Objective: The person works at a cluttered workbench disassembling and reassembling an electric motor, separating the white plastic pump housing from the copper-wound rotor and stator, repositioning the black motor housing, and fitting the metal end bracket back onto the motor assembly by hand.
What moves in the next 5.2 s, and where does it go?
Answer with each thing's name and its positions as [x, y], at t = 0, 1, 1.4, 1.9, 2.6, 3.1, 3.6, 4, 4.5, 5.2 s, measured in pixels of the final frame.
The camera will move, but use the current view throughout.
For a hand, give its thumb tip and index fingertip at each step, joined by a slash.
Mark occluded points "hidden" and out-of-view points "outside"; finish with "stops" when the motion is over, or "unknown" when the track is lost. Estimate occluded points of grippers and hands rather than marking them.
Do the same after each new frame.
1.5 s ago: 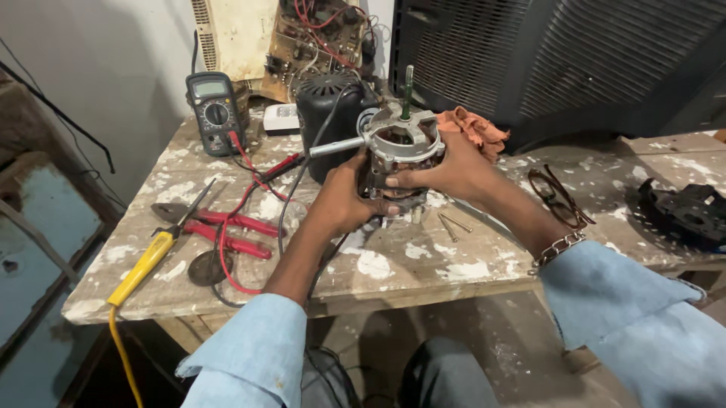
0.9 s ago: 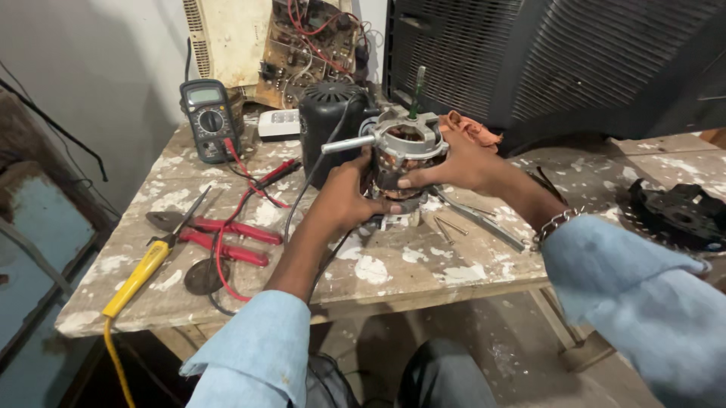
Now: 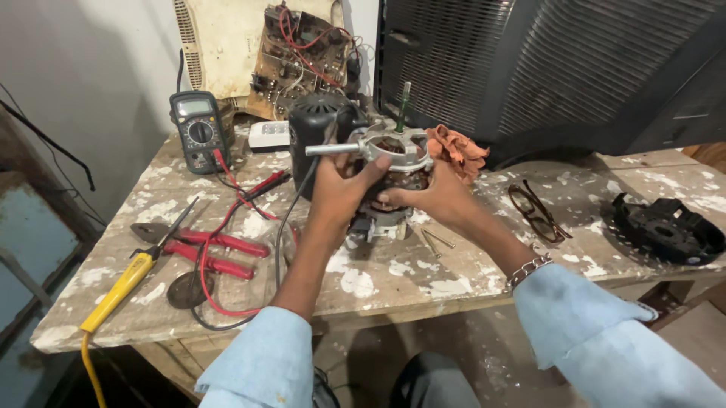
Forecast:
left hand: [391, 160]/[347, 127] [339, 141]/[363, 140] [334, 139]/[358, 136] [336, 137]/[359, 132] [351, 134]/[369, 141] [381, 181]/[348, 145] [376, 156]/[372, 143] [387, 170]/[348, 132] [404, 206]/[382, 127] [442, 188]/[365, 134]
right hand: [385, 200]/[394, 161] [389, 192]/[401, 131] [386, 186]/[393, 120] [377, 164]/[393, 129] [396, 241]/[413, 147] [404, 206]/[397, 131] [400, 205]/[399, 125] [407, 202]/[400, 132] [413, 204]/[414, 145] [416, 168]/[410, 122]

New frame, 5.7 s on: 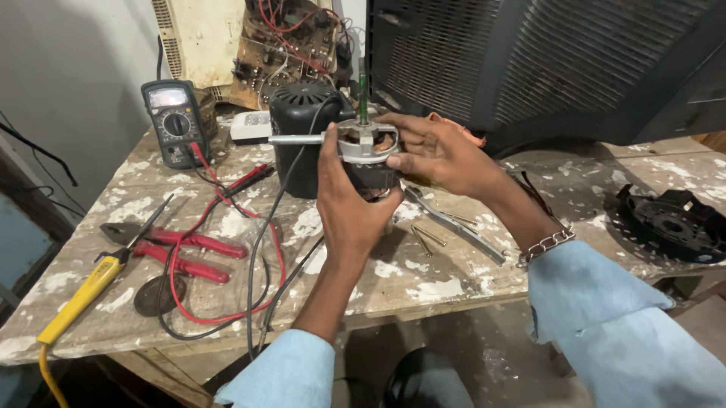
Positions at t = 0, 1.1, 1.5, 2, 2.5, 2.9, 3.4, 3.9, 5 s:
electric fan motor with white plastic gearbox: [369, 167] [375, 170] [360, 171] [360, 173] [360, 171] [363, 171] [360, 172] [357, 165] [356, 114]
left hand: [398, 186]/[328, 121] [410, 193]/[342, 134] [394, 187]/[328, 137] [395, 190]/[328, 138] [396, 188]/[339, 139] [393, 189]/[349, 141] [369, 222]/[328, 127] [337, 209]/[327, 139] [324, 138]/[319, 101]
right hand: [390, 163]/[376, 122] [405, 168]/[388, 127] [378, 160]/[373, 123] [383, 166]/[377, 125] [384, 162]/[373, 128] [378, 176]/[373, 119] [382, 211]/[370, 127] [374, 195]/[380, 134] [367, 146]/[372, 65]

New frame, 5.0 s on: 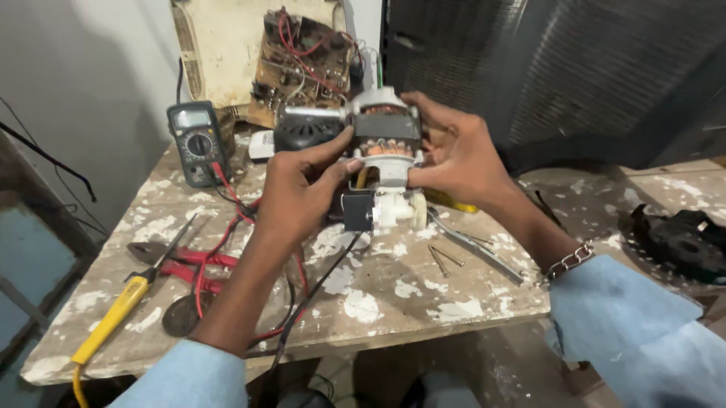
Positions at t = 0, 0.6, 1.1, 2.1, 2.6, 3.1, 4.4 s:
electric fan motor with white plastic gearbox: [387, 143] [390, 169] [397, 183] [411, 177] [424, 173] [432, 173] [419, 171]
black plastic fan housing with dial: [309, 150] [309, 150] [309, 150] [290, 181] [295, 172] [298, 178] [278, 202]
left hand: [355, 166]/[350, 130] [382, 226]/[325, 115] [371, 203]/[370, 157] [367, 151]/[366, 121] [395, 135]/[394, 128] [393, 137]/[398, 123] [390, 142]/[379, 161]
right hand: [398, 174]/[402, 97] [427, 166]/[417, 163] [434, 175]/[428, 175] [450, 166]/[421, 193] [467, 170]/[444, 179] [388, 227]/[481, 144] [389, 194]/[452, 145]

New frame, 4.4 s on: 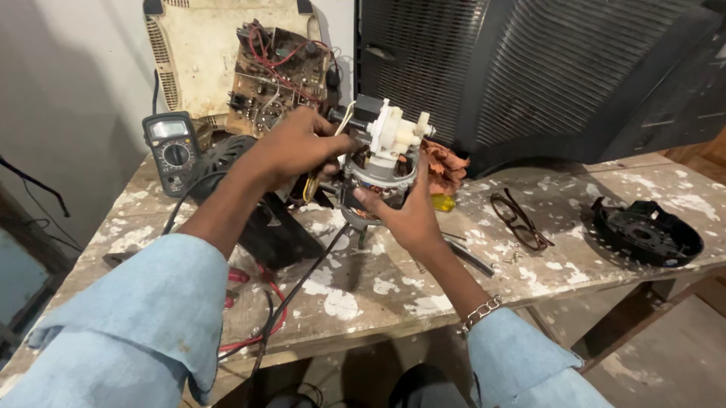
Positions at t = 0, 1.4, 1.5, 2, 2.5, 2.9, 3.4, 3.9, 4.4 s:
electric fan motor with white plastic gearbox: [383, 170] [394, 169] [392, 166] [392, 166] [391, 164] [389, 166] [393, 160] [392, 162] [384, 155]
black plastic fan housing with dial: [252, 204] [274, 208] [273, 206] [274, 204] [270, 203] [270, 203] [277, 200] stops
left hand: [354, 144]/[346, 163] [379, 135]/[372, 147] [376, 134]/[367, 145] [380, 133]/[361, 144] [377, 133]/[358, 142] [375, 134]/[355, 150] [382, 127]/[372, 126] [383, 132]/[370, 134] [369, 130]/[325, 121]
right hand: [357, 193]/[415, 146] [373, 189]/[410, 147] [371, 186]/[410, 144] [374, 188]/[407, 152] [370, 185]/[398, 148] [366, 189]/[399, 146] [373, 180]/[403, 146] [373, 185]/[408, 145] [367, 174]/[406, 137]

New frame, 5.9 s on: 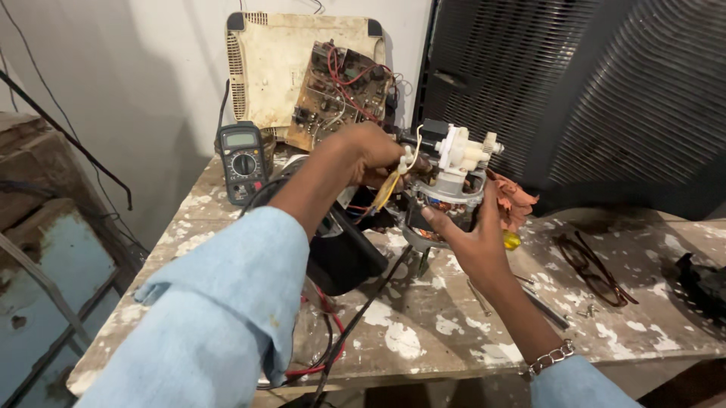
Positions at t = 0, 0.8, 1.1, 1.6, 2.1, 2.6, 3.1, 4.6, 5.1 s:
electric fan motor with white plastic gearbox: [448, 190] [436, 198] [435, 201] [436, 203] [449, 204] [461, 205] [463, 203] [450, 205] [456, 198]
black plastic fan housing with dial: [327, 229] [309, 227] [310, 233] [312, 235] [327, 243] [334, 241] [327, 240] [296, 252] [322, 228]
left hand: [415, 157]/[409, 165] [408, 161]/[393, 172] [400, 162]/[385, 174] [411, 163]/[397, 184] [439, 172]/[428, 208] [459, 167]/[452, 209] [454, 161]/[444, 205] [408, 212]/[429, 179] [442, 193]/[460, 161]
right hand: [427, 211]/[461, 166] [469, 182]/[456, 164] [475, 187]/[473, 173] [475, 192]/[461, 173] [489, 195]/[485, 180] [498, 201]/[483, 181] [464, 253]/[527, 174] [477, 249]/[476, 194] [478, 238]/[484, 178]

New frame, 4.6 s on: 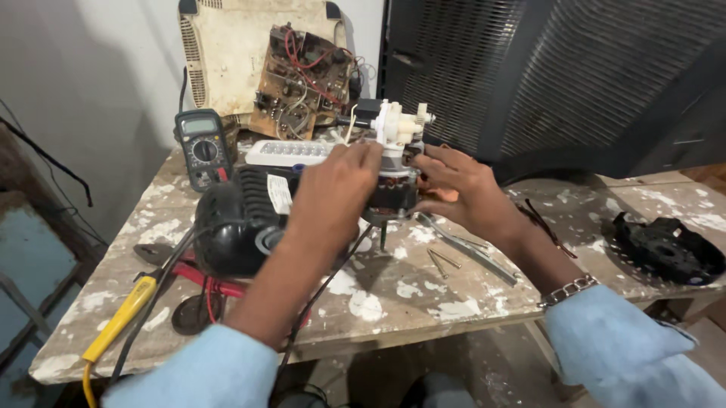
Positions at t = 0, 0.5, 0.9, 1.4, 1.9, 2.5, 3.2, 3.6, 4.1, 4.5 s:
electric fan motor with white plastic gearbox: [392, 170] [401, 165] [400, 166] [401, 166] [406, 165] [407, 166] [405, 166] [399, 166] stops
black plastic fan housing with dial: [252, 219] [277, 197] [270, 190] [266, 190] [271, 184] [280, 186] [273, 192] [268, 190] [264, 200] [258, 191]
left hand: [354, 177]/[371, 146] [387, 161]/[400, 130] [385, 163]/[391, 139] [379, 180]/[387, 160] [382, 181]/[393, 145] [366, 167]/[395, 126] [364, 181]/[389, 139] [366, 194]/[377, 146] stops
right hand: [421, 210]/[417, 160] [423, 201]/[425, 146] [423, 196]/[422, 147] [425, 204]/[428, 152] [426, 206]/[429, 149] [425, 201]/[434, 147] [429, 204]/[429, 154] [419, 198]/[420, 154] [386, 198]/[429, 142] [384, 195]/[435, 135]

